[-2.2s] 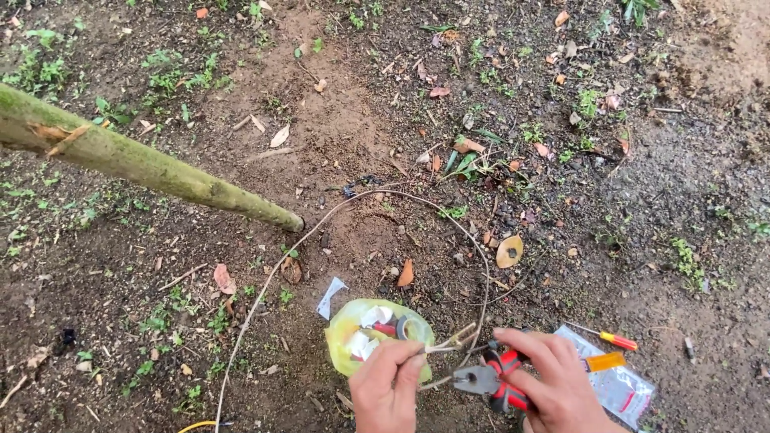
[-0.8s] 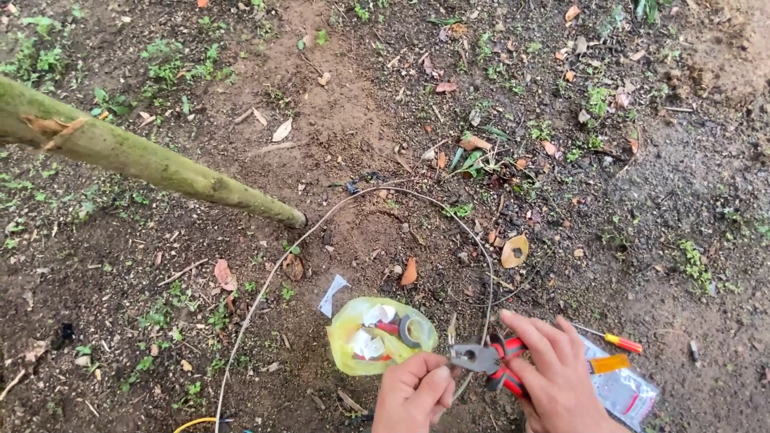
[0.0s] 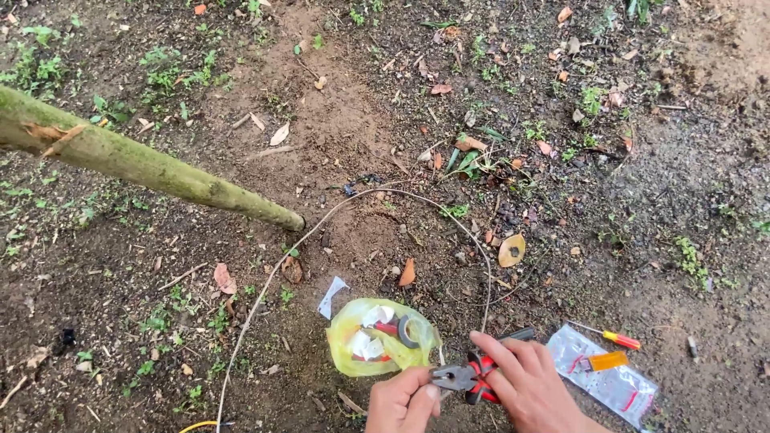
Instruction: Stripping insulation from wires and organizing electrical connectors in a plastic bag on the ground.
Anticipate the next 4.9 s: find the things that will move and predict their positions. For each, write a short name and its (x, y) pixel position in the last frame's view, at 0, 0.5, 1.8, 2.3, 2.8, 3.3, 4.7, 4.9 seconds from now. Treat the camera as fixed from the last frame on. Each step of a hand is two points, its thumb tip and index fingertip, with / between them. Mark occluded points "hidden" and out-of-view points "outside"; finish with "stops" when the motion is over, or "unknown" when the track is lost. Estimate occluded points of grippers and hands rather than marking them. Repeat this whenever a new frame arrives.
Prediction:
red-handled pliers: (474, 379) (503, 357) (483, 382) (535, 327) (550, 281) (558, 285) stops
left hand: (427, 393)/(444, 392) (436, 384)/(445, 374) (432, 391)/(440, 393) (440, 388)/(449, 386) (453, 397)/(468, 385) (470, 404)/(483, 386) (370, 340)/(374, 331) (355, 336)/(360, 326)
right hand: (492, 392)/(488, 374) (512, 372)/(501, 354) (494, 388)/(500, 383) (526, 344)/(511, 330) (539, 298)/(542, 273) (474, 387)/(472, 385) (478, 384)/(472, 392) (479, 389)/(472, 396)

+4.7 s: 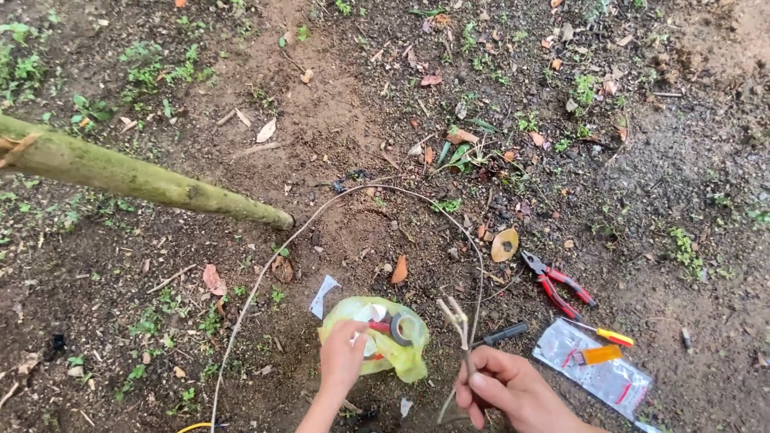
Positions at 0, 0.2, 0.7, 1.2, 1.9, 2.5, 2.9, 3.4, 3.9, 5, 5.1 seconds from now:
white plug housing base: (365, 314) (365, 314) (365, 314) (445, 348) (445, 364) (446, 377) (443, 374) (441, 378) (437, 378) (439, 387) (438, 386)
left hand: (364, 335)/(368, 326) (349, 331)/(354, 321) (368, 327)/(365, 322) (445, 356)/(451, 320) (453, 371)/(457, 339) (457, 379)/(460, 356) (455, 378)/(460, 355) (453, 386)/(458, 361) (459, 380)/(462, 369) (462, 389)/(468, 374) (462, 387)/(468, 374)
right hand: (471, 379)/(465, 387) (472, 384)/(465, 390) (465, 394)/(457, 397) (461, 392)/(449, 397) (464, 394)/(455, 394) (475, 363)/(468, 364) (471, 360)/(465, 359) (470, 367)/(469, 367) (464, 370)/(457, 353) (463, 371)/(455, 369) (462, 371)/(453, 368)

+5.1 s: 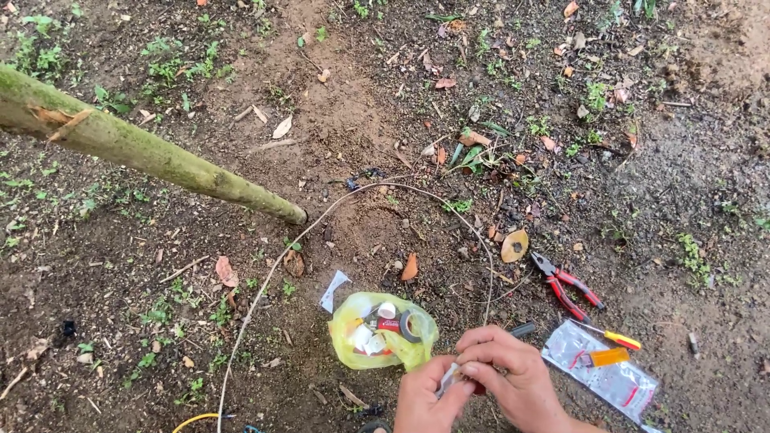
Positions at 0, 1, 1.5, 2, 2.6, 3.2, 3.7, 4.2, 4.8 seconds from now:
white plug housing base: (449, 379) (441, 374) (384, 324) (341, 329) (348, 337) (351, 342) (359, 348) (370, 352) (373, 353)
left hand: (467, 386)/(473, 374) (457, 376)/(459, 376) (391, 332)/(398, 321) (339, 327)/(341, 315) (343, 336)/(346, 314) (345, 344)/(341, 323) (353, 350)/(362, 325) (365, 353)/(372, 339) (367, 357)/(373, 332)
right hand: (467, 370)/(459, 367) (455, 371)/(448, 362) (436, 359)/(426, 339) (345, 347)/(343, 355) (355, 360)/(356, 341) (361, 368)/(354, 354) (372, 366)/(363, 350) (387, 377)/(375, 356) (388, 369)/(376, 364)

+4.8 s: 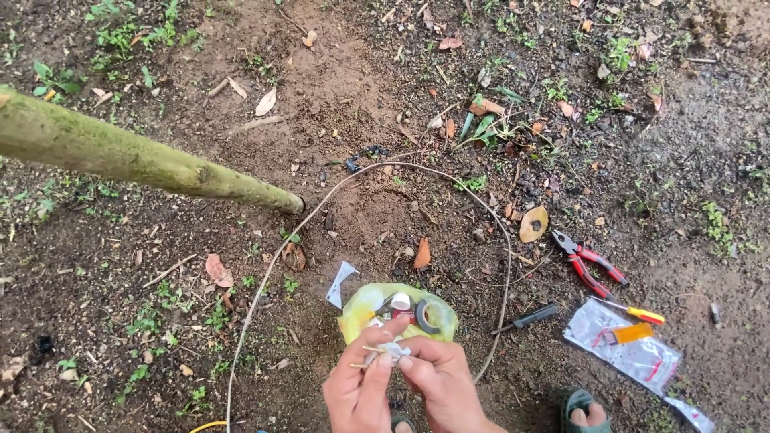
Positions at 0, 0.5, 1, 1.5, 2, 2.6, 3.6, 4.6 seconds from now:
white plug housing base: (390, 354) (387, 347) (388, 354) (383, 356) (376, 354) (373, 345) (359, 338) (351, 343)
left hand: (387, 362)/(392, 337) (386, 355)/(393, 327) (386, 360)/(390, 332) (382, 362)/(396, 336) (373, 352)/(387, 332) (372, 345)/(386, 322) (355, 334)/(368, 313) (350, 336)/(361, 316)
right hand: (403, 365)/(391, 361) (397, 359)/(386, 359) (396, 365)/(387, 373) (392, 366)/(386, 372) (389, 367)/(378, 371) (380, 355)/(373, 364) (372, 340)/(394, 321) (400, 330)/(393, 319)

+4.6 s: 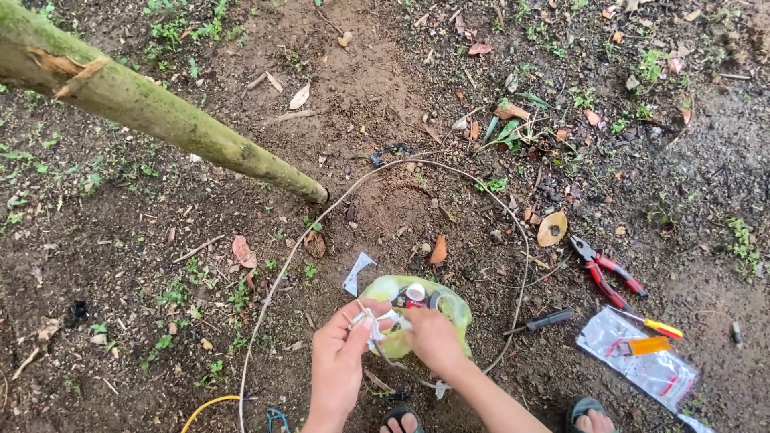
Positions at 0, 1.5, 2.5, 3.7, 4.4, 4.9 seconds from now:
white plug housing base: (372, 330) (397, 334) (394, 356) (409, 388) (419, 395) (410, 386)
white plug cover: (401, 320) (400, 327) (398, 350) (409, 385) (419, 391) (410, 382)
left hand: (371, 322)/(382, 305) (408, 342)/(410, 305) (403, 364)/(418, 327) (426, 385)/(426, 362) (443, 389)/(431, 373) (430, 383)/(424, 367)
right hand: (416, 330)/(410, 319) (410, 340)/(408, 328) (398, 368)/(397, 354) (418, 376)/(411, 377) (431, 382)/(429, 391) (422, 376)/(415, 373)

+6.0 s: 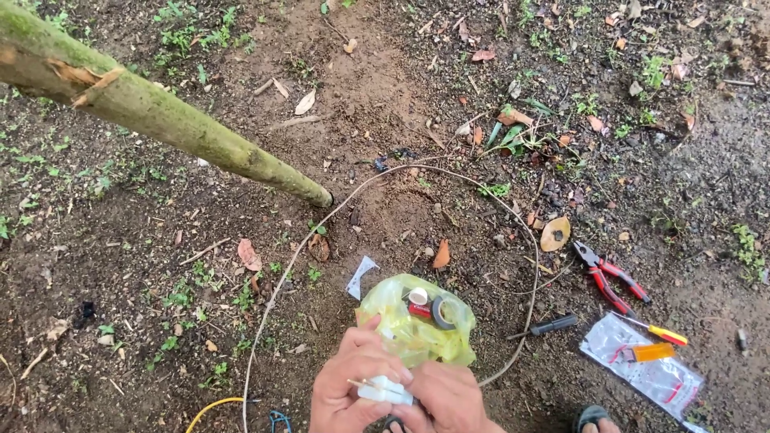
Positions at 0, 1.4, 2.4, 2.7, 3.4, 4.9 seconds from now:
white plug housing base: (385, 393) (407, 409) (398, 422) (421, 426) (404, 406) (414, 399)
white plug cover: (386, 387) (408, 405) (401, 417) (422, 422) (404, 401) (414, 395)
left hand: (393, 397)/(400, 384) (430, 392)/(413, 380) (417, 400)/(417, 403) (416, 400)/(427, 401) (417, 405)/(418, 380) (432, 392)/(419, 376)
right hand: (390, 400)/(400, 392) (419, 409)/(417, 397) (406, 410)/(402, 402) (402, 398)/(389, 395) (417, 381)/(405, 381) (416, 407)/(417, 382)

